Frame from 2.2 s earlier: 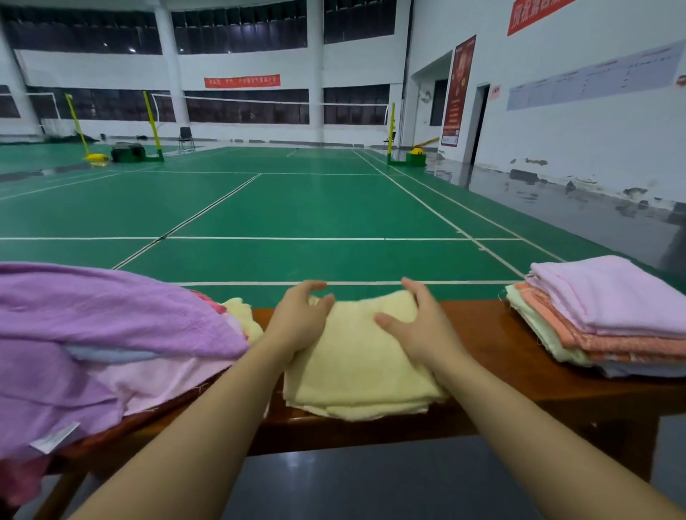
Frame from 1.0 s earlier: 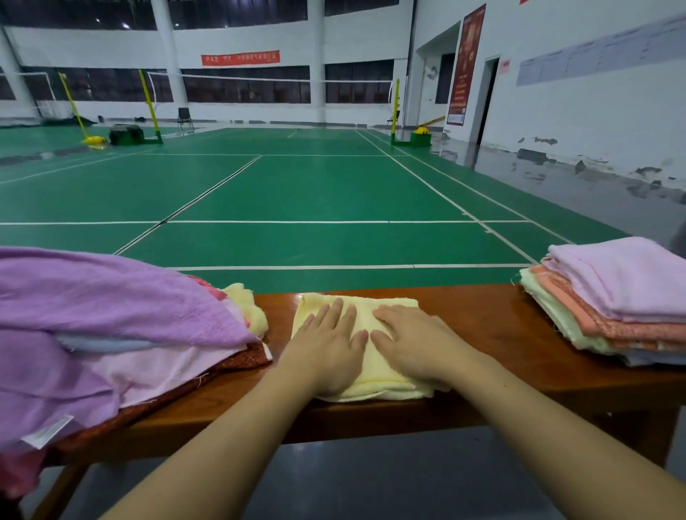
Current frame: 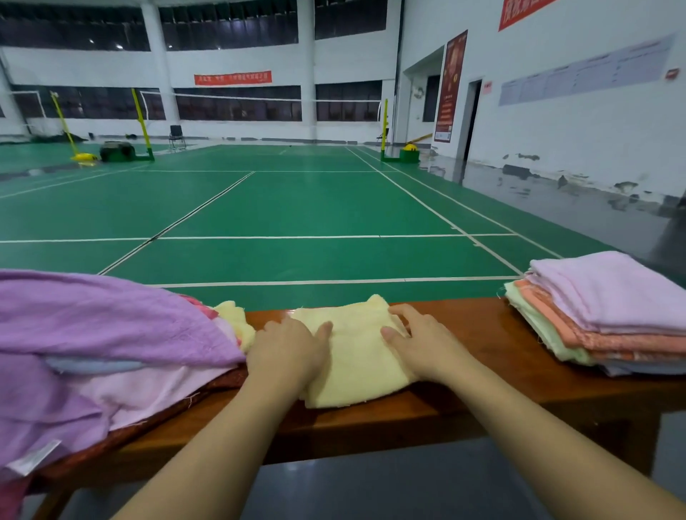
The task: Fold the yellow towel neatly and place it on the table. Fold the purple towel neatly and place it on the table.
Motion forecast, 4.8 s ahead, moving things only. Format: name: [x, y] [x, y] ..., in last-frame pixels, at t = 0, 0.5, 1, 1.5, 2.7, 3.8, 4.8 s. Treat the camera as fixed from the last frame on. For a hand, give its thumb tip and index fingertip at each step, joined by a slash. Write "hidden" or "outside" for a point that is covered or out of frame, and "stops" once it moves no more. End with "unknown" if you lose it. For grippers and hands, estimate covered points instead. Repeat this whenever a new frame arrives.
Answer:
yellow towel: [352, 352] [374, 332] [580, 286] [582, 289] hidden [616, 280] [616, 280]
purple towel: [86, 330] [86, 330] hidden hidden [34, 347] [290, 354] [336, 348]
left hand: [324, 322]/[287, 333] [354, 304]/[339, 289] [572, 260]/[542, 251] [595, 271]/[545, 266] [85, 295]/[46, 285] [309, 315]/[291, 305] [321, 345]/[311, 354]
right hand: [382, 327]/[388, 312] [405, 314]/[401, 289] [627, 257]/[619, 260] [636, 269]/[629, 266] [172, 312]/[195, 303] [468, 281]/[460, 294] [368, 286]/[381, 295]

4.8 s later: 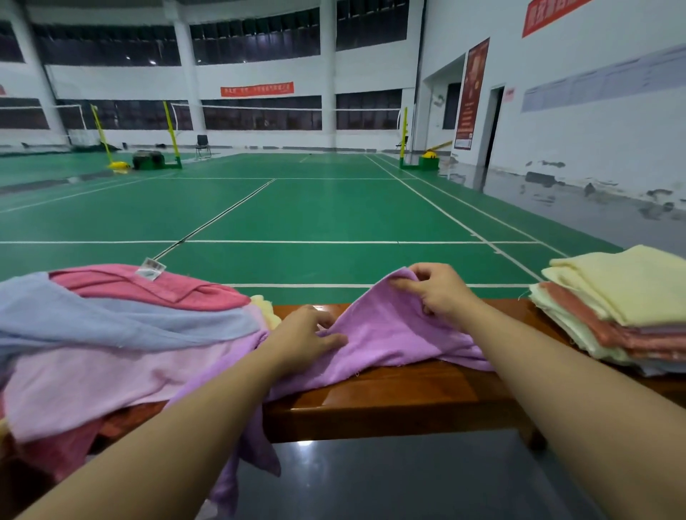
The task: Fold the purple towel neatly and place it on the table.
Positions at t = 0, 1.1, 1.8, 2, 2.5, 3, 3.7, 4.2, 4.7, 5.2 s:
purple towel: [359, 338] [420, 303] [404, 289] [393, 294] [365, 310] [363, 273] [390, 262] [381, 280] [380, 239] [371, 360]
left hand: [344, 336]/[335, 343] [357, 287]/[346, 304] [322, 261]/[312, 287] [294, 287]/[278, 304] [251, 257]/[249, 266] [229, 160]/[216, 177] [144, 36]/[125, 72] [232, 116]/[214, 138] [229, 209]/[216, 233] [238, 372]/[202, 414]
right hand: [389, 282]/[402, 292] [541, 181]/[539, 209] [556, 187]/[554, 213] [564, 189]/[556, 212] [515, 240]/[517, 249] [543, 176]/[552, 191] outside [597, 141]/[595, 156] [601, 222]/[589, 237] [620, 356]/[606, 409]

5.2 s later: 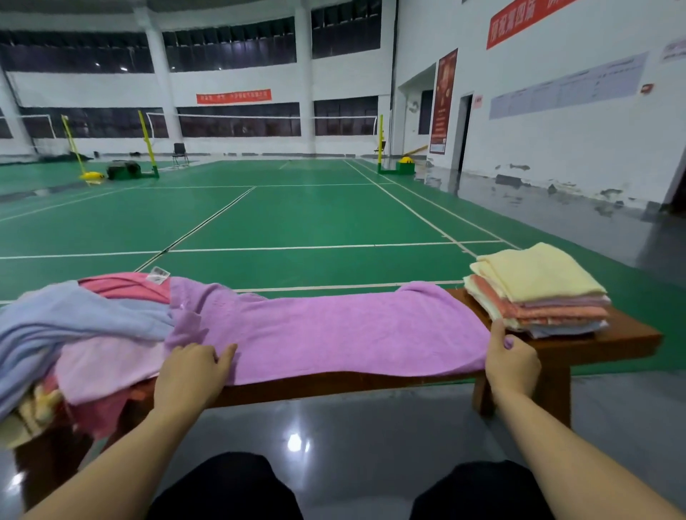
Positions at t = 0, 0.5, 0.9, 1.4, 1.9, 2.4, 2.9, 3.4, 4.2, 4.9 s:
purple towel: [332, 335] [336, 346] [337, 341] [315, 346] [330, 347] [329, 342] [335, 339] [332, 339] [312, 337] [315, 338]
left hand: [233, 350]/[208, 380] [245, 358]/[207, 383] [325, 337]/[298, 342] [464, 325]/[464, 327] [462, 337]/[458, 330] [488, 331]/[471, 328] [494, 346]/[468, 336] [482, 347]/[468, 348] [441, 283]/[439, 303] [453, 270]/[458, 282]
right hand: [503, 321]/[496, 359] [498, 327]/[501, 366] [469, 308]/[483, 330] [443, 283]/[458, 296] [428, 286]/[443, 287] [431, 275]/[437, 271] [435, 279]/[436, 274] [434, 275]/[434, 272] [441, 248]/[454, 240] [458, 226]/[464, 223]

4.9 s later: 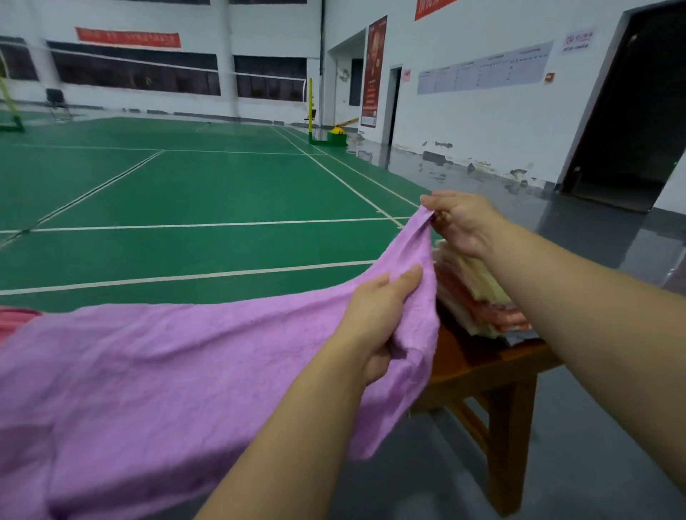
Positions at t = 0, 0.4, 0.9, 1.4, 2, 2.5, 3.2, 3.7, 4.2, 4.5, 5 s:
purple towel: [214, 381] [248, 384] [173, 405] [125, 424] [147, 423] [157, 414] [175, 405] [191, 365] [220, 291] [254, 333] [275, 373]
left hand: [422, 270]/[426, 285] [227, 276]/[249, 299] [33, 336]/[68, 357] outside/[12, 414] outside [8, 353]/outside [31, 317]/[40, 337] [5, 272]/[29, 293] outside/[25, 230] [112, 274]/[114, 265] [214, 330]/[185, 332]
right hand: [419, 203]/[423, 198] [263, 211]/[273, 206] [104, 275]/[130, 262] [69, 272]/[90, 282] [74, 371]/[60, 383] [192, 358]/[206, 342] [283, 323]/[300, 337] [313, 280]/[321, 280] [354, 249]/[379, 208] [351, 287]/[359, 248] [296, 313]/[291, 306]

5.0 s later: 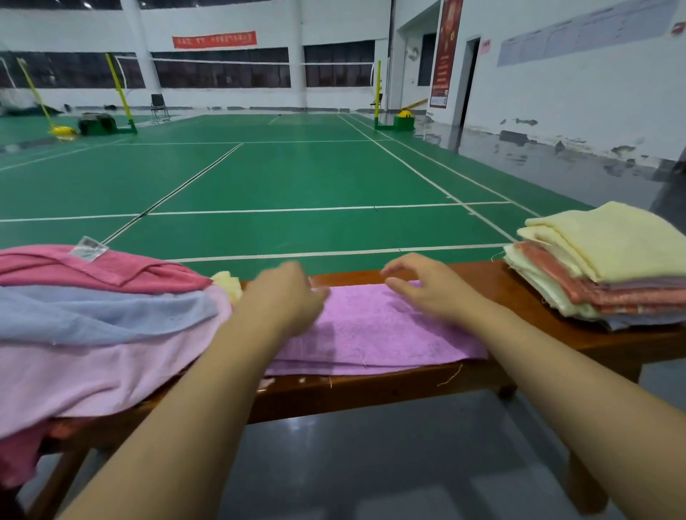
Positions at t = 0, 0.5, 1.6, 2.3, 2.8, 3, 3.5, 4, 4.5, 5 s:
purple towel: [370, 330] [378, 320] [400, 310] [394, 248] [384, 283] [380, 314] [371, 323] [369, 318] [371, 328] [394, 328]
left hand: [323, 288]/[298, 289] [361, 293]/[342, 294] [354, 240]/[327, 253] [353, 211]/[326, 160] [346, 250]/[326, 213] [354, 275]/[329, 237] [345, 272]/[317, 267] [373, 300]/[354, 276] [351, 298]/[306, 300] [382, 311]/[346, 289]
right hand: [388, 280]/[383, 275] [391, 297]/[401, 290] [429, 239]/[432, 249] [430, 213]/[449, 187] [401, 262]/[430, 222] [396, 295]/[418, 264] [387, 294]/[380, 282] [382, 305]/[394, 293] [387, 284]/[411, 289] [408, 287]/[424, 288]

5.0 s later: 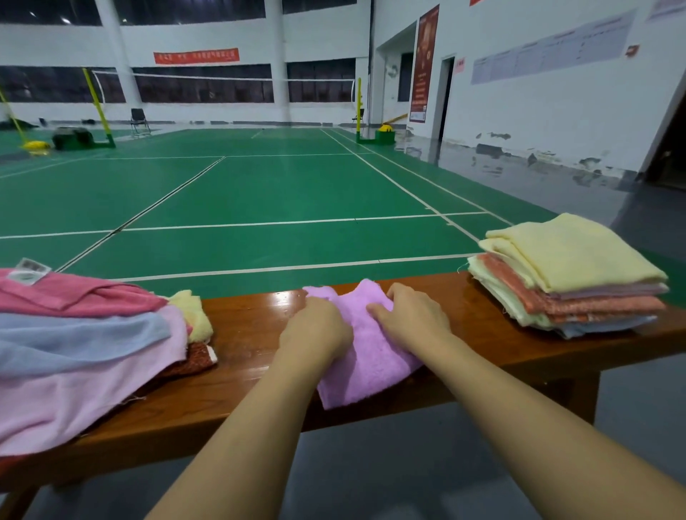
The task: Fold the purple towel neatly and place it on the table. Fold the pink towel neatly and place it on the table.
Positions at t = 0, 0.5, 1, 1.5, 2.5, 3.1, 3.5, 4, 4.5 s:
purple towel: [362, 343] [500, 224] [558, 251] [532, 239] stops
bright pink towel: [73, 295] [73, 295] hidden hidden [48, 298] [105, 266] [181, 307] [233, 351] [246, 353]
left hand: [345, 327]/[310, 305] [468, 196]/[440, 190] [536, 239]/[513, 229] [518, 205]/[489, 195] [55, 299]/[46, 289] [122, 265]/[106, 270] [233, 292]/[218, 291] [273, 321]/[265, 321] [236, 349]/[225, 349]
right hand: [371, 302]/[388, 302] [517, 179]/[525, 193] [578, 232]/[588, 222] [566, 185]/[566, 175] [78, 300]/[90, 290] [208, 205]/[194, 232] [352, 205]/[359, 230] [352, 262]/[370, 259] [256, 323]/[286, 325]

